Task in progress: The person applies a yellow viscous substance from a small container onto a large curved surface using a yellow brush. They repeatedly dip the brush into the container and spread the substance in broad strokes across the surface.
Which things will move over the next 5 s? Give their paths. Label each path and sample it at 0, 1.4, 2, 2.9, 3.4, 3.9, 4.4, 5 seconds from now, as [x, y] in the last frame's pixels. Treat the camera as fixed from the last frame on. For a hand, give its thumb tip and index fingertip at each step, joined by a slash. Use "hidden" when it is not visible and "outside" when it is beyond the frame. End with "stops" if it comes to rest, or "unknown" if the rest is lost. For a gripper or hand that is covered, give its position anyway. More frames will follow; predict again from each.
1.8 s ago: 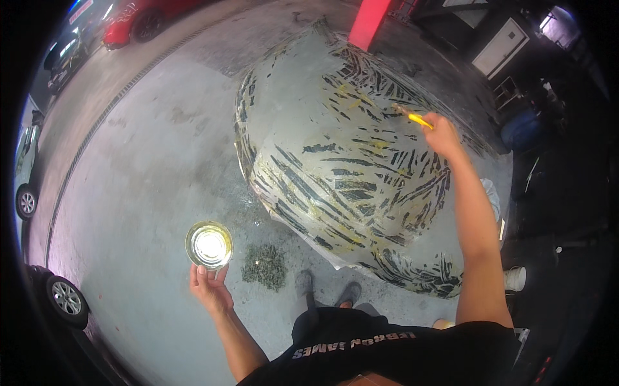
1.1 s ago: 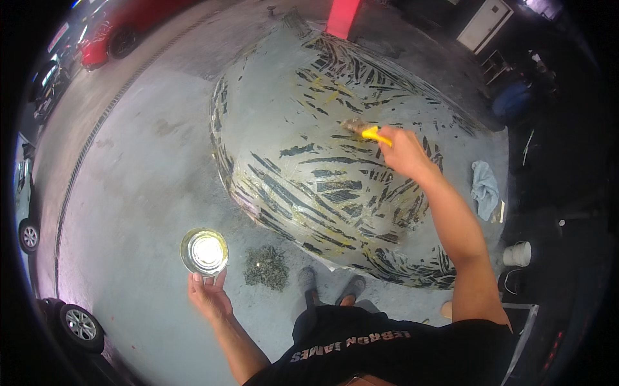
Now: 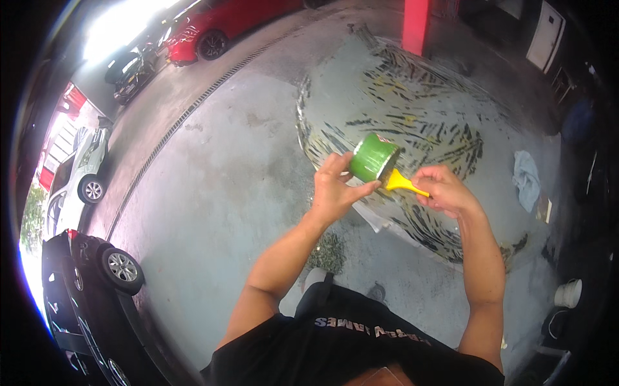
small green metal can: [373, 159] [221, 125] [228, 115] [227, 109] stops
yellow-handled paintbrush: [399, 181] [331, 74] [332, 64] [328, 61] [331, 60] [335, 67] [345, 77] [337, 62]
left hand: [375, 183]/[353, 155] [210, 126]/[215, 131] [215, 116]/[221, 120] [215, 111]/[220, 114] stops
right hand: [413, 182]/[412, 189] [334, 82]/[336, 79] [335, 67]/[337, 65] [330, 68]/[331, 65] [332, 65]/[334, 62] [336, 68]/[340, 65] [347, 78]/[350, 82] [341, 68]/[343, 64]

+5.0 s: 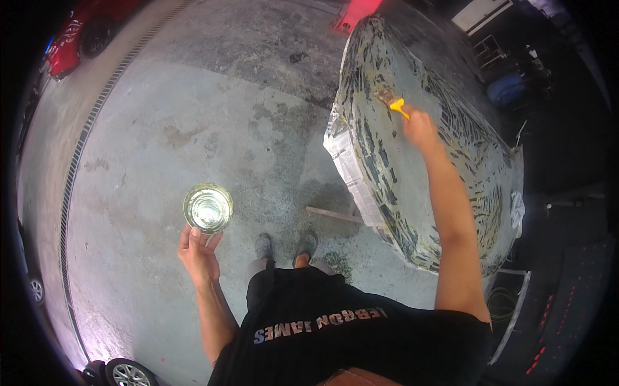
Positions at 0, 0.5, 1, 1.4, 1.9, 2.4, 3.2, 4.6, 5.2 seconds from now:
small green metal can: [208, 208] [217, 192] [217, 189] [222, 192] [317, 136] [350, 165] [362, 154] [302, 117] [220, 186]
yellow-handled paintbrush: [397, 104] [387, 92] [403, 91] [405, 114] [430, 186] [370, 188] [386, 185] [480, 210] [475, 127]
left hand: [193, 228]/[196, 219] [200, 211]/[202, 201] [201, 207]/[203, 198] [207, 208]/[209, 199] [293, 145]/[294, 131] [326, 160]/[338, 141] [346, 166]/[347, 133] [278, 124]/[279, 118] [205, 198]/[206, 197]
right hand: [409, 120]/[407, 110] [396, 115]/[395, 101] [414, 105]/[412, 93] [416, 124]/[415, 112] [445, 210]/[441, 202] [383, 222]/[382, 204] [395, 211]/[396, 198] [480, 225]/[475, 225] [476, 137]/[477, 133]

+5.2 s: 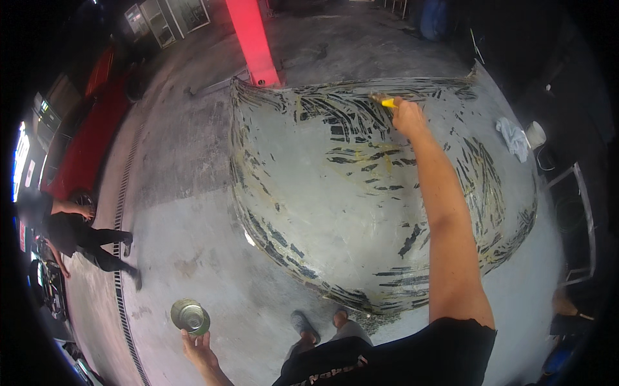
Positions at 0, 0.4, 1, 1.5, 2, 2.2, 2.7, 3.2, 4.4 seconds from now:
small green metal can: [191, 317] [196, 314] [193, 314] [193, 309] [194, 315] [193, 320] [188, 313] [192, 300] [201, 287]
yellow-handled paintbrush: [388, 102] [407, 96] [357, 103] [349, 114] [329, 107] [310, 109] [361, 123] [356, 165] [408, 146]
left hand: [180, 331]/[188, 327] [183, 327]/[192, 323] [182, 328]/[191, 324] [182, 326]/[191, 321] [184, 330]/[192, 326] [182, 335]/[191, 331] [177, 328]/[186, 323] [180, 315]/[189, 310] [187, 302]/[196, 296]
right hand: [397, 113]/[397, 106] [413, 106]/[413, 101] [371, 109]/[370, 105] [365, 124]/[361, 116] [342, 113]/[340, 105] [325, 114]/[323, 107] [372, 133]/[374, 126] [376, 173]/[374, 165] [423, 161]/[421, 154]

